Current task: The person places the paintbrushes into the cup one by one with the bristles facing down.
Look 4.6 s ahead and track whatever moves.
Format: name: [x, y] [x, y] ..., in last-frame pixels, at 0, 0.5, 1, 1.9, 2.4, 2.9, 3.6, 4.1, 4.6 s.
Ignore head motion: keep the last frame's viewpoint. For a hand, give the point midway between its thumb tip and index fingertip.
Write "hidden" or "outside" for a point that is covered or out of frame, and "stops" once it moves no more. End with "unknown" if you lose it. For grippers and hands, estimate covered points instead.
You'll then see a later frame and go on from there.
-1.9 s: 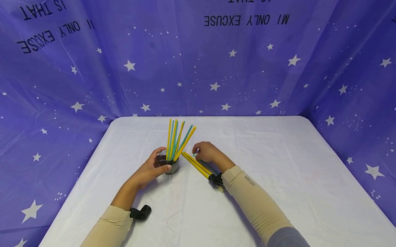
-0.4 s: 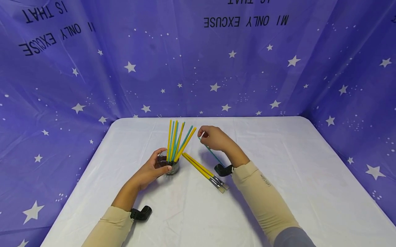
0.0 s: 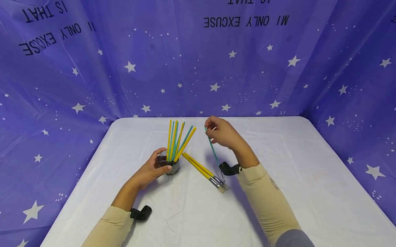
thin teal paintbrush: [215, 154] [210, 152] [206, 146] [189, 141] [183, 148] [182, 151] stops
right hand: [206, 130] [213, 124] [220, 118] [205, 123] [194, 132] [194, 134] [188, 150] [186, 156] [186, 155]

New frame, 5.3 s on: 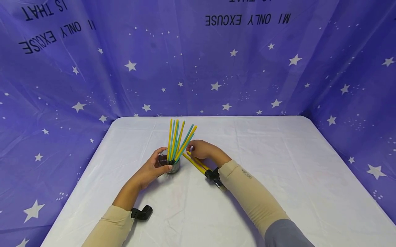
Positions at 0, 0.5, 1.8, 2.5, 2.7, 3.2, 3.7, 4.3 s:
thick yellow paintbrush: [207, 168] [210, 162] [214, 153] [209, 139] [206, 137] [195, 138] [188, 144] [184, 147]
right hand: [190, 154] [194, 142] [221, 125] [226, 115] [226, 113] [212, 117] [200, 127] [193, 133]

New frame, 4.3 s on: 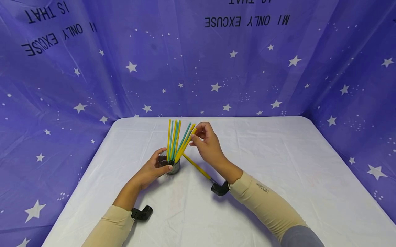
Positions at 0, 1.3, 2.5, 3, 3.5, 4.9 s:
thick yellow paintbrush: [204, 173] [204, 173] [204, 172] [204, 172] [206, 173] [205, 139]
right hand: [193, 133] [189, 152] [185, 155] [186, 155] [188, 151] [216, 112]

